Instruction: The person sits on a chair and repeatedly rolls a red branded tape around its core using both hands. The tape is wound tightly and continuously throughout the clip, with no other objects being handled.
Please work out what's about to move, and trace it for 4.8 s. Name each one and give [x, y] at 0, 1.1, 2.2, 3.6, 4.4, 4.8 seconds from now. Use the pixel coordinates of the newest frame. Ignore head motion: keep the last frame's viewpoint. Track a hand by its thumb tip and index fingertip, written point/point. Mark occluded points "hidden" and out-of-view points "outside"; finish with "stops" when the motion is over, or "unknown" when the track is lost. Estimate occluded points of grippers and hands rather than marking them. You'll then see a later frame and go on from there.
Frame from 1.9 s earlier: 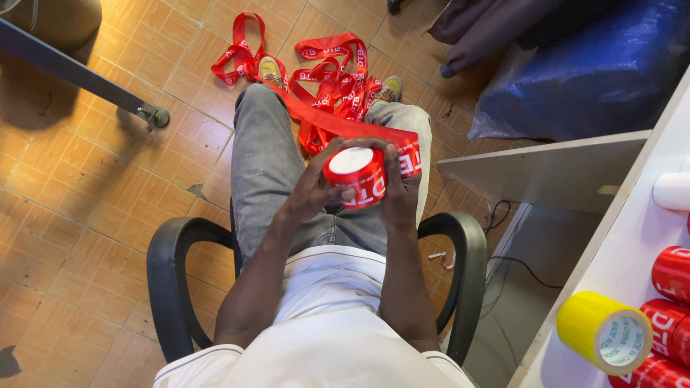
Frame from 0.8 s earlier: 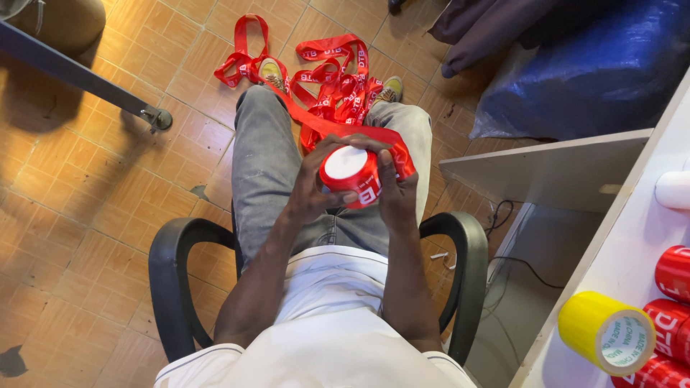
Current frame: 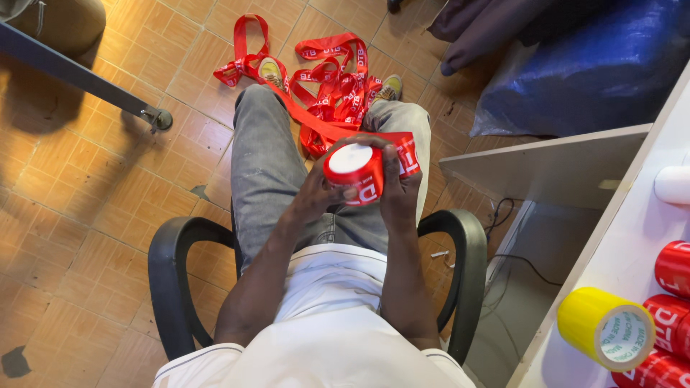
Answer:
red branded ribbon roll with white core: [354, 172] [348, 182] [343, 165] [351, 164] [346, 172] [346, 161]
left hand: [365, 197]/[364, 148] [343, 210]/[357, 159] [356, 186]/[353, 147] [360, 184]/[358, 150] [351, 197]/[355, 151] [358, 181]/[355, 146]
right hand: [382, 146]/[363, 132] [374, 150]/[350, 134] [367, 151]/[352, 143] [376, 146]/[361, 134] [375, 147]/[353, 136] [370, 150]/[356, 135]

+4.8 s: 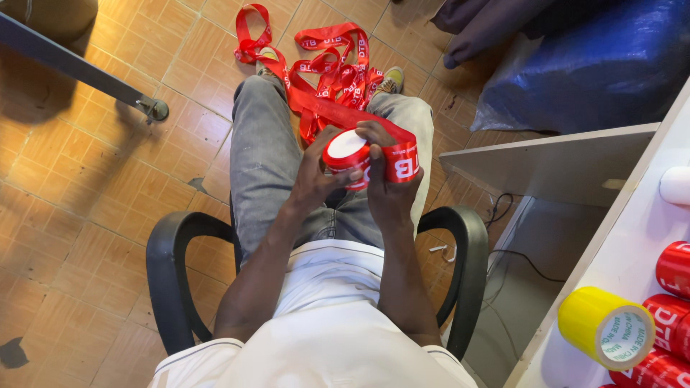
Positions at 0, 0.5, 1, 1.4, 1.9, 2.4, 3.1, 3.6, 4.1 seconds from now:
red branded ribbon roll with white core: [348, 157] [357, 157] [358, 159] [351, 178] [353, 172] [354, 167] [346, 172] stops
left hand: [361, 177]/[358, 141] [364, 180]/[358, 143] [361, 178]/[363, 145] [347, 205]/[359, 156] [359, 205]/[362, 158] [361, 195]/[359, 150] [347, 199]/[357, 150] [354, 191]/[349, 145] [357, 203]/[353, 144]
right hand: [374, 146]/[360, 131] [388, 142]/[372, 131] [393, 140]/[367, 130] [387, 145]/[349, 141] [383, 139]/[359, 127] [388, 144]/[367, 134] [383, 148]/[354, 140] [375, 157]/[353, 139] [375, 176]/[354, 147]

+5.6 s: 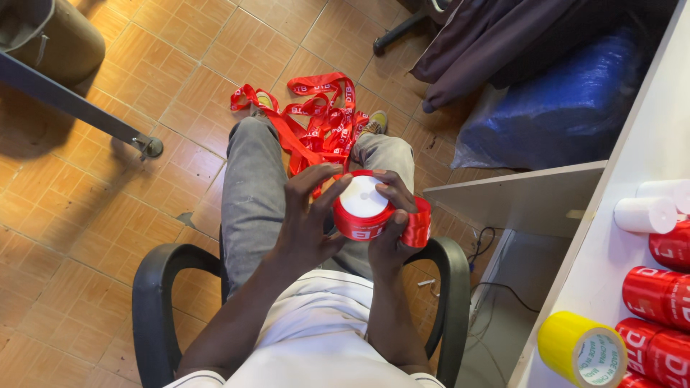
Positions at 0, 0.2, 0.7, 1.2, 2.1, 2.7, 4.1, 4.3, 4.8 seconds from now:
red branded ribbon roll with white core: [362, 206] [355, 205] [355, 201] [346, 207] [343, 208] [342, 216] [328, 223] [327, 211] [323, 208]
left hand: [362, 218]/[350, 180] [354, 233]/[363, 202] [367, 214]/[359, 185] [355, 230]/[345, 195] [351, 237]/[343, 204] [350, 237]/[339, 211] [338, 248]/[322, 218] [333, 232]/[324, 199] [352, 237]/[326, 185]
right hand: [403, 214]/[378, 184] [383, 214]/[361, 187] [379, 191]/[358, 173] [378, 185]/[343, 178] [371, 191]/[340, 177] [365, 187]/[332, 184] [346, 187]/[311, 190] [353, 184]/[318, 182] [357, 217]/[328, 188]

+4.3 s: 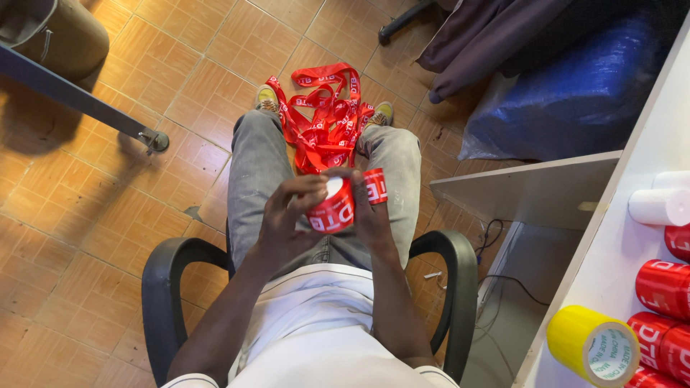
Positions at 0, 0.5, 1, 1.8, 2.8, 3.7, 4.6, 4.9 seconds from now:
red branded ribbon roll with white core: [331, 204] [327, 201] [328, 202] [342, 192] [346, 197] [352, 185] [342, 197] [344, 186]
left hand: [337, 225]/[328, 192] [357, 230]/[330, 178] [350, 231]/[334, 179] [351, 225]/[351, 169] [359, 229]/[360, 170] [358, 209]/[351, 171] [348, 230]/[354, 174] [358, 211]/[353, 169]
right hand: [357, 177]/[322, 175] [361, 210]/[333, 181] [367, 196]/[334, 180] [375, 179]/[352, 164] [384, 182]/[353, 170] [380, 185]/[362, 165] [378, 181]/[346, 174] [369, 181]/[351, 167]

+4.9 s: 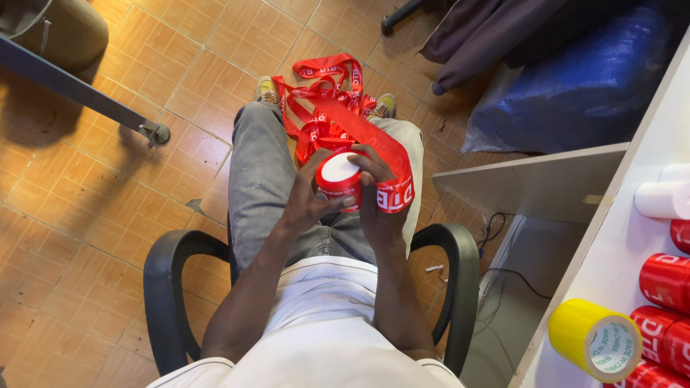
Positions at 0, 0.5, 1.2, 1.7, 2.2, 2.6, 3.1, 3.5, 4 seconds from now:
red branded ribbon roll with white core: [342, 179] [347, 182] [345, 183] [346, 178] [346, 181] [332, 193] [339, 171] [345, 180] [343, 176]
left hand: [356, 205]/[351, 161] [354, 211]/[349, 169] [352, 209]/[348, 169] [360, 199]/[352, 161] [355, 205]/[347, 162] [338, 215]/[343, 169] [366, 194]/[344, 155] [365, 209]/[348, 162] [345, 203]/[352, 153]
right hand: [367, 174]/[349, 160] [374, 175]/[356, 160] [378, 176]/[356, 162] [377, 173]/[358, 156] [378, 171]/[355, 157] [361, 170]/[336, 162] [365, 175]/[348, 148] [384, 170]/[356, 151] [374, 149]/[351, 133]

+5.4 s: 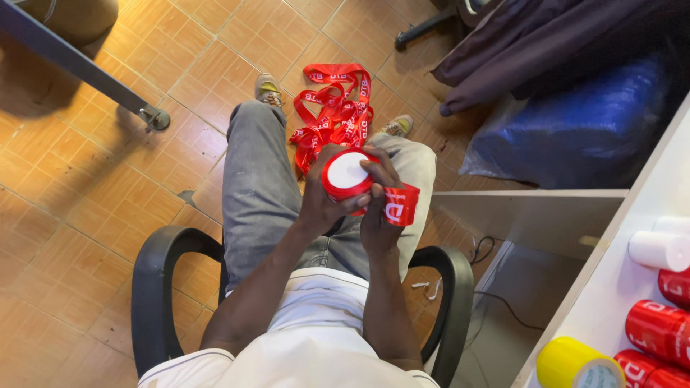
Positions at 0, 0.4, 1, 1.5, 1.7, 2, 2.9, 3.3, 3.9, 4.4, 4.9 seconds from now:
red branded ribbon roll with white core: [349, 178] [363, 188] [356, 191] [350, 197] [356, 193] [352, 194] [357, 193] [349, 200] [352, 200] [354, 195] [355, 205]
left hand: [368, 199]/[355, 155] [371, 210]/[372, 162] [364, 212]/[367, 165] [351, 221]/[360, 169] [360, 212]/[365, 165] [362, 221]/[362, 173] [358, 214]/[366, 166] [354, 224]/[361, 175] [356, 221]/[366, 174] [361, 225]/[362, 169] [345, 231]/[364, 176]
right hand: [376, 187]/[360, 160] [398, 183]/[375, 159] [396, 185]/[371, 166] [391, 185]/[357, 168] [396, 182]/[371, 164] [391, 187]/[368, 168] [398, 186]/[371, 169] [392, 187]/[360, 170] [395, 191]/[360, 172] [385, 188]/[370, 168] [399, 188]/[363, 174]

